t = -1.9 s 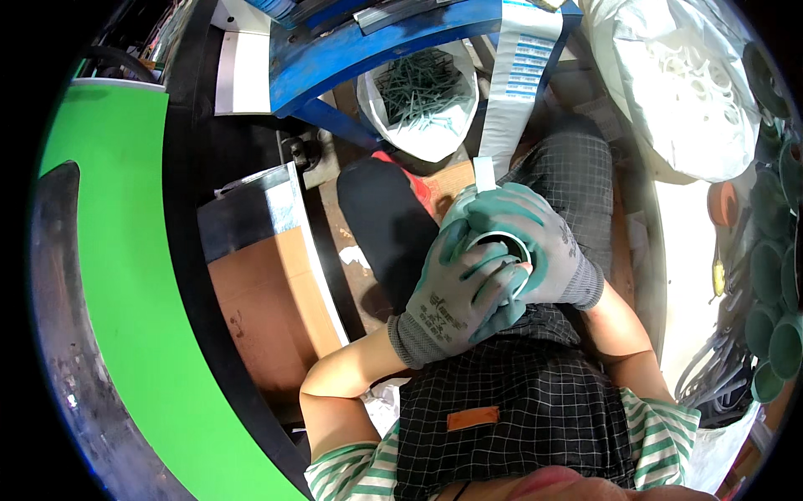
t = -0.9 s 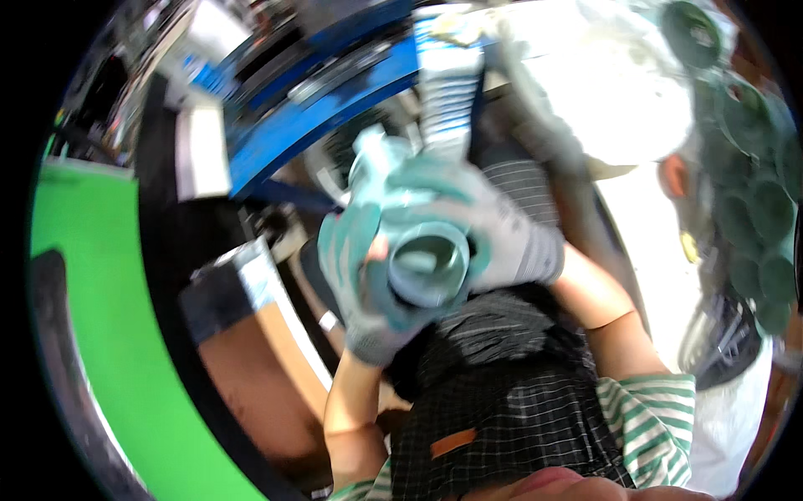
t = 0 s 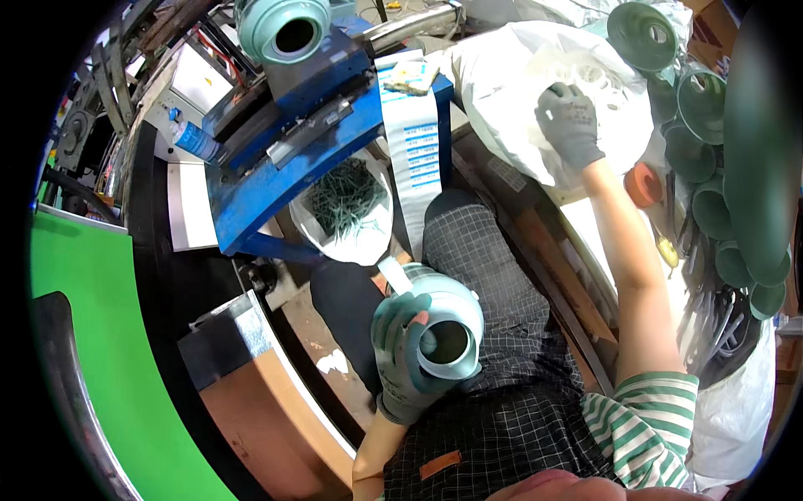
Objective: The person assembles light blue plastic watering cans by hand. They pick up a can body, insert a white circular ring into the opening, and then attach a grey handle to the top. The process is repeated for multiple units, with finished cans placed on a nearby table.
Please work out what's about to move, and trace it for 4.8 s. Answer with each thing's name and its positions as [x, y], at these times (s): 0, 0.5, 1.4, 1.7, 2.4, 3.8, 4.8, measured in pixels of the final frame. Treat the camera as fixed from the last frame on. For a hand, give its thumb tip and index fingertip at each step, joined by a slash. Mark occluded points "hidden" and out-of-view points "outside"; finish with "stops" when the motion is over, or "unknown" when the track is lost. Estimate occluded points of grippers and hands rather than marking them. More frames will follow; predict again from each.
light blue plastic can body: [439, 319] [417, 293] [413, 292] [413, 287] [421, 283] [411, 310] [423, 285]
left hand: [475, 355]/[423, 308] [447, 327]/[408, 293] [440, 345]/[403, 311] [416, 331]/[394, 299] [392, 307]/[389, 290] [407, 139]/[399, 129] [523, 357]/[526, 337]
right hand: [540, 110]/[541, 103] [440, 300]/[426, 281] [441, 342]/[425, 322] [435, 338]/[425, 324] [446, 329]/[436, 319] [430, 133]/[427, 125] [546, 350]/[532, 300]

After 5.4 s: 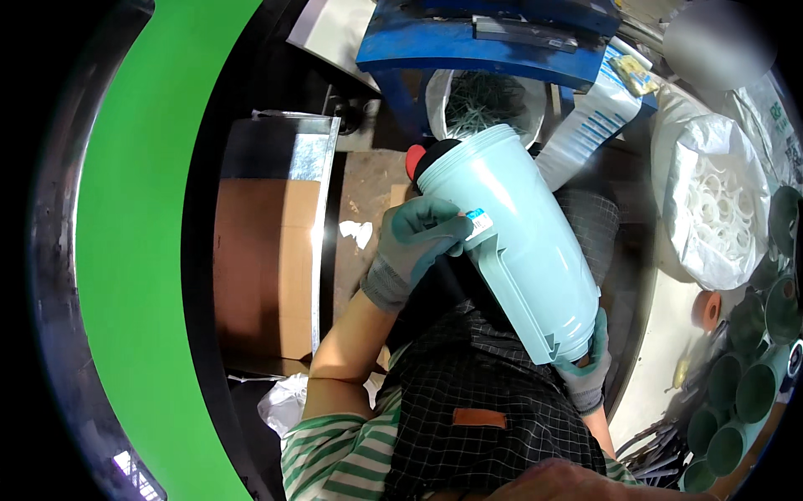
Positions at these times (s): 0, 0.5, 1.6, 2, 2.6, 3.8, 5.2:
light blue plastic can body: [521, 238] [515, 240] [754, 163] outside outside stops
light blue plastic can body: hidden hidden [585, 5] [517, 274] [517, 267] [517, 258] [551, 288]
grey curved handle: hidden hidden hidden hidden hidden [696, 399] [515, 87]
left hand: [458, 227]/[461, 214] [416, 225]/[399, 195] [596, 136]/[593, 101] [499, 308]/[504, 296] [489, 320]/[489, 312] [508, 296]/[507, 289] [485, 159]/[495, 171]
right hand: [545, 354]/[598, 307] [544, 353]/[596, 309] [754, 286]/[755, 252] [671, 22]/[634, 9] [605, 58]/[583, 49] [669, 400]/[674, 400] [576, 334]/[645, 277]

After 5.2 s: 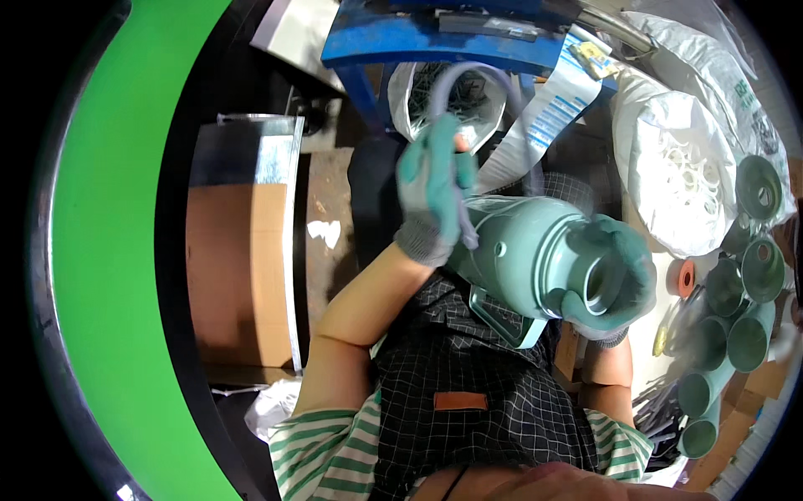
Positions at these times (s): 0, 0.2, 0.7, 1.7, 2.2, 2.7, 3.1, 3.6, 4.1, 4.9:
light blue plastic can body: [529, 257] [530, 264] [516, 278] [494, 271] [488, 264] [490, 265] [488, 246] [764, 274] [731, 395] hidden
grey curved handle: [483, 69] [501, 109] [581, 201] [467, 126] [503, 109] [488, 114] [375, 141] hidden hidden hidden
left hand: [457, 136]/[466, 149] [474, 145]/[490, 164] [537, 257]/[523, 249] [477, 331]/[487, 311] [455, 280]/[453, 228] [482, 251]/[480, 219] [447, 236]/[432, 185] [499, 218]/[480, 126] [491, 216]/[501, 178] [281, 281]/[273, 300]
right hand: [559, 298]/[621, 235] [550, 313]/[603, 264] [560, 313]/[581, 269] [542, 216]/[540, 155] [556, 178]/[546, 149] [554, 211]/[577, 150] [567, 221]/[601, 183] [732, 376]/[741, 359] [722, 369]/[715, 382] [534, 247]/[536, 221]

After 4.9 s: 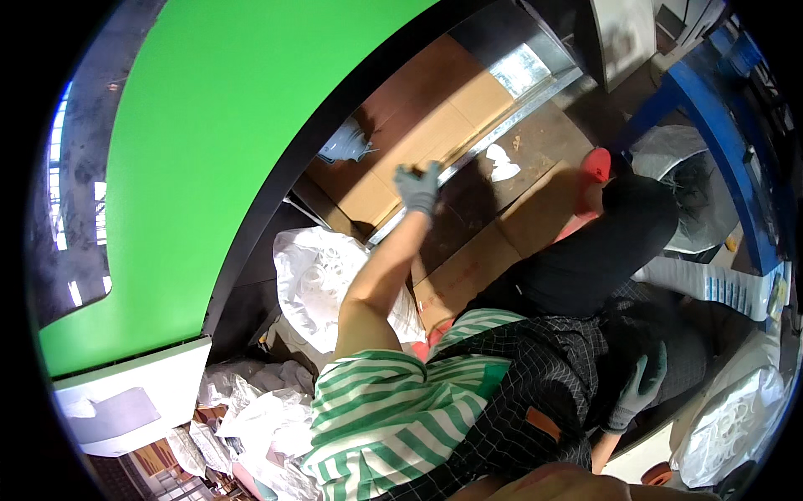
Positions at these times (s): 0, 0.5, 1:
light blue plastic can body: [345, 140] [354, 134] [469, 124]
left hand: [444, 161]/[416, 165] [383, 140]/[385, 144] [449, 187]/[462, 183]
right hand: [641, 362]/[660, 347] [614, 357]/[631, 343] [602, 344]/[618, 332]

